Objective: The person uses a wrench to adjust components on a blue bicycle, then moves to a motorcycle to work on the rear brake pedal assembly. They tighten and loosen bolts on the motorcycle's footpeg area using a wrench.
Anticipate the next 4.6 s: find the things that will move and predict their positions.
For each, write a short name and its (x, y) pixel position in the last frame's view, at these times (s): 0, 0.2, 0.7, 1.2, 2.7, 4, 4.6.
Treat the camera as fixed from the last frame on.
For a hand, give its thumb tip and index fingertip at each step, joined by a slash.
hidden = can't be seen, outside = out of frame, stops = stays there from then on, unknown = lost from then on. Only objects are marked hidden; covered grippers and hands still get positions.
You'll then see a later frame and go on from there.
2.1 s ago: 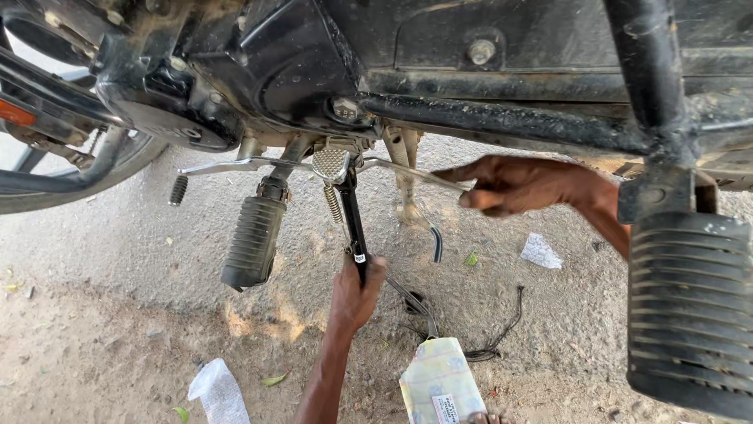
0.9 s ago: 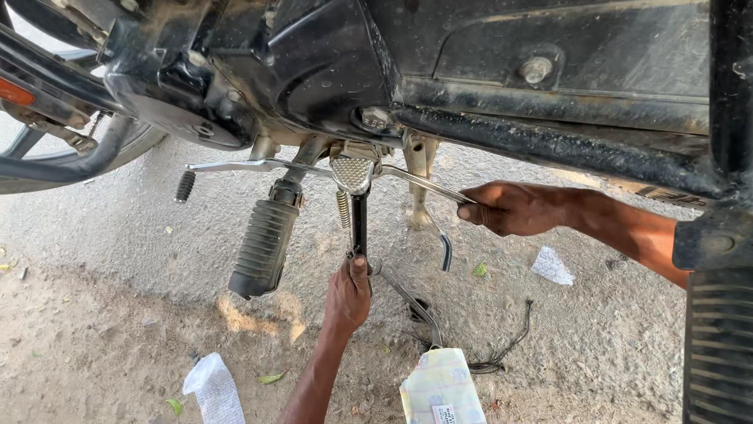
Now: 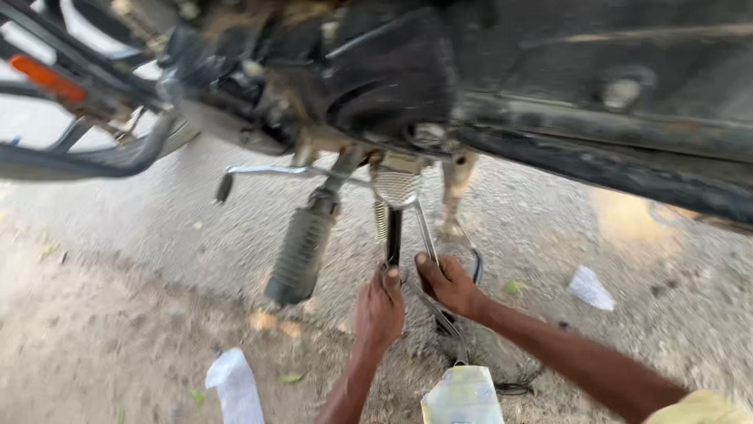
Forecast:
silver offset ring wrench: (428, 241) (400, 229) (467, 202) (481, 191) (471, 182) (466, 199) (449, 226)
black side stand with spring: (393, 245) (390, 238) (385, 230) (379, 234) (377, 243) (378, 243) (375, 237)
left hand: (395, 268)/(384, 264) (392, 265)/(385, 268) (382, 259)/(378, 262) (380, 257)/(373, 262) (369, 215)/(396, 217) (375, 220)/(381, 209) (372, 226)/(355, 200)
right hand: (415, 252)/(424, 277) (384, 234)/(386, 246) (501, 226)/(498, 230) (510, 212)/(500, 197) (509, 196)/(504, 193) (489, 217)/(473, 203) (456, 250)/(443, 233)

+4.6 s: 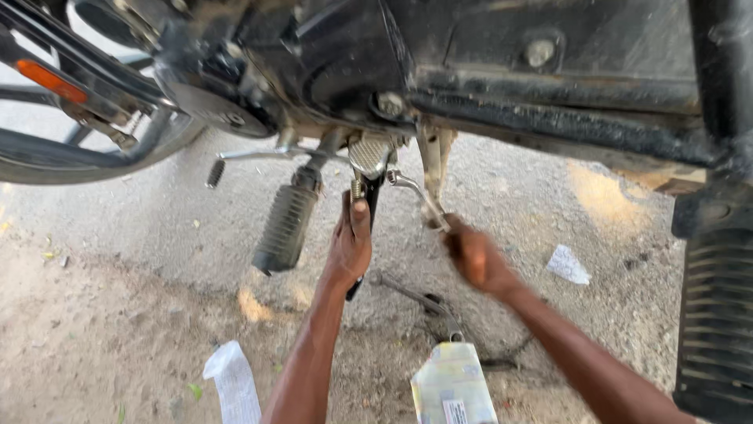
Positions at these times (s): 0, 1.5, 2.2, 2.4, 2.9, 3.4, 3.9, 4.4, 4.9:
silver offset ring wrench: (435, 211) (432, 261) stops
left hand: (361, 211)/(347, 191) (361, 208)/(352, 190) (360, 208)/(370, 200) (360, 209)/(377, 216) (355, 213)/(374, 239) (359, 207)/(373, 239) (359, 209)/(376, 239) stops
right hand: (442, 234)/(431, 219) (381, 187)/(382, 189) (385, 171)/(376, 171) (381, 167)/(387, 174) (396, 175)/(391, 157) (387, 157)/(377, 169) (385, 162)/(376, 164) (376, 165)/(365, 167) (384, 159)/(371, 156)

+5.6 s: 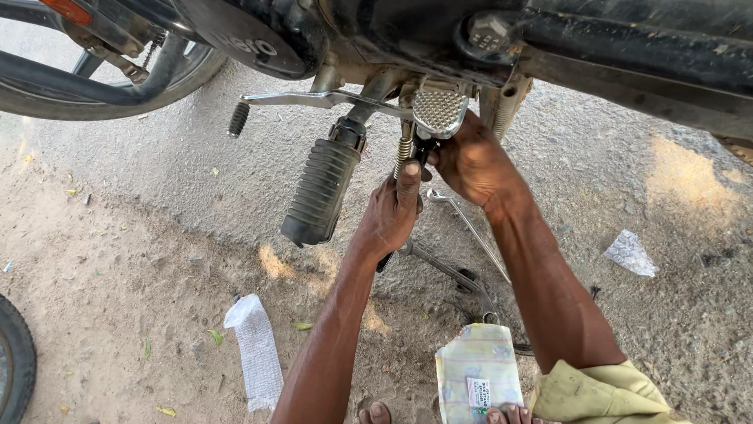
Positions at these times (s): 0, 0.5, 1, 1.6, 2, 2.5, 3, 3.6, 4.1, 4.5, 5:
black side stand with spring: (411, 183) (410, 178) (413, 173) (415, 172) (417, 169) (419, 169) (418, 168) (418, 165) (413, 167) (411, 174) (418, 166)
left hand: (406, 172)/(421, 193) (413, 173)/(424, 180) (414, 165)/(426, 184) (414, 164)/(423, 185) (416, 165)/(427, 174) (415, 167)/(427, 163) (413, 163)/(429, 171) (417, 165)/(427, 177) (411, 160)/(422, 184) (417, 155)/(426, 185) (419, 153)/(428, 181)
right hand: (425, 140)/(425, 116) (442, 109)/(425, 111) (460, 120)/(448, 111) (442, 128)/(440, 104) (460, 101)/(439, 100) (453, 115)/(442, 98) (443, 136)/(444, 96) (463, 112)/(442, 104) (453, 133)/(451, 125) (496, 180)/(479, 181) (489, 226)/(492, 203)

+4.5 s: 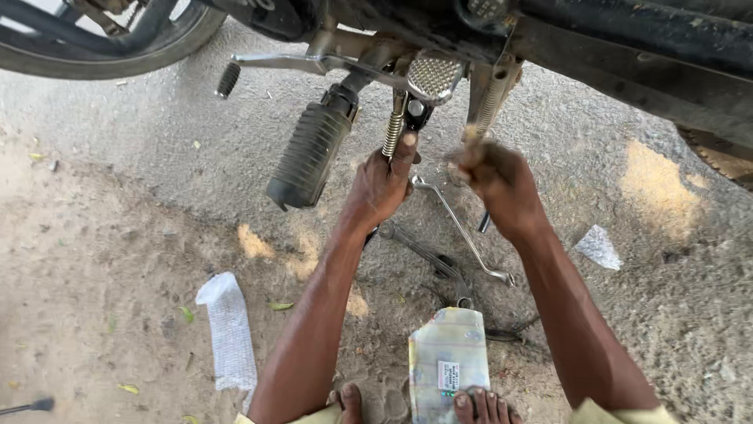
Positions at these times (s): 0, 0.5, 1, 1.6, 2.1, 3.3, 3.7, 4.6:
silver offset ring wrench: (460, 228) (451, 211) (470, 191) (445, 197) (437, 203) (474, 198) (490, 194) (530, 137)
black side stand with spring: (399, 159) (406, 153) (411, 148) (420, 144) (424, 144) (418, 150) (409, 154) (445, 196)
left hand: (406, 140)/(413, 173) (408, 138)/(414, 169) (414, 132)/(414, 140) (393, 98)/(434, 108) (447, 120)/(455, 114) (439, 128)/(453, 110) (411, 115)/(444, 128) (437, 115)/(475, 130)
right hand: (480, 173)/(464, 172) (470, 218)/(475, 196) (473, 217)/(474, 196) (444, 165)/(443, 189) (446, 155)/(441, 191) (494, 189)/(504, 241) (497, 187)/(527, 247) (531, 141)/(604, 189)

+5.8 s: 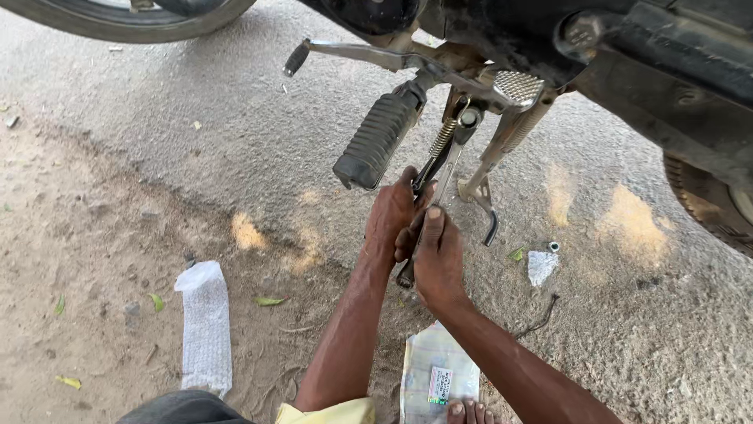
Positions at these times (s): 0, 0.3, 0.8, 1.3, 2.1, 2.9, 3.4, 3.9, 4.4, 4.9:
silver offset ring wrench: (439, 197) (442, 195) (442, 200) (497, 202) (581, 279) (581, 279) (581, 279) (576, 254) (476, 200) (465, 203)
dull steel combination wrench: (431, 263) (431, 263) (431, 263) (431, 263) (427, 257) (483, 176) (519, 304) stops
black side stand with spring: (428, 177) (423, 178) (436, 160) (446, 155) (446, 155) (441, 154) (441, 156) (443, 155) (430, 168) (434, 164)
left hand: (423, 187)/(417, 185) (420, 190)/(418, 183) (459, 138)/(457, 154) (473, 143)/(462, 152) (431, 127)/(455, 146) (447, 136)/(455, 153) (425, 125)/(453, 166) (426, 126)/(455, 155) (433, 127)/(446, 161) (456, 134)/(454, 162)
right hand: (439, 209)/(415, 229) (434, 210)/(416, 230) (443, 202)/(419, 237) (502, 213)/(499, 259) (433, 263)/(440, 247) (474, 182)/(463, 187) (509, 328)/(501, 301) (581, 258)/(589, 262) (463, 204)/(454, 234) (451, 196)/(444, 233)

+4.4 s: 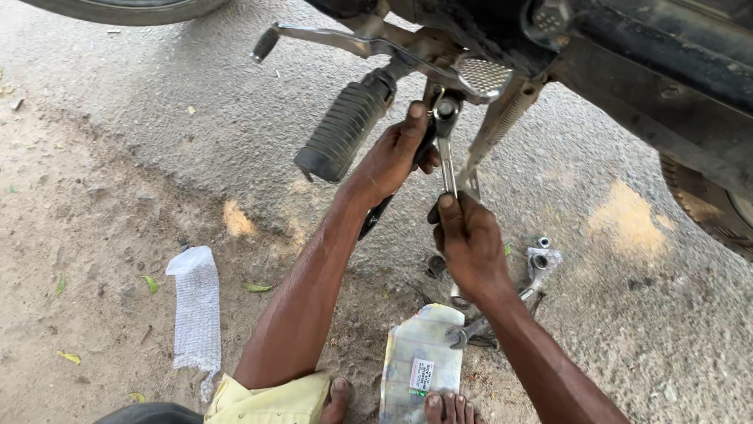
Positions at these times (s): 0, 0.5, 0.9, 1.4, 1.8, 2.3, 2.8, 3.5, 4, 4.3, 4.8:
silver offset ring wrench: (451, 194) (438, 197) (445, 209) (446, 209) (491, 208) (535, 214) (466, 200) (541, 173) (471, 191) (429, 185) (550, 171)
black side stand with spring: (413, 159) (417, 154) (428, 151) (439, 155) (448, 160) (440, 150) (434, 148) (428, 146) (434, 147) (428, 155) (434, 149)
left hand: (414, 116)/(433, 152) (436, 124)/(440, 153) (455, 127)/(441, 157) (473, 157)/(449, 169) (490, 155)/(471, 169) (467, 140)/(463, 124) (430, 123)/(450, 145) (464, 151)/(463, 128) (424, 118)/(436, 152) (430, 122)/(443, 129) (432, 128)/(437, 111)
right hand: (444, 197)/(436, 228) (432, 189)/(425, 227) (470, 216)/(455, 262) (464, 229)/(450, 276) (522, 229)/(531, 283) (608, 251)/(559, 256) (472, 227)/(461, 249) (533, 170)/(529, 197) (481, 196)/(472, 215) (438, 190)/(429, 207) (589, 185)/(562, 192)

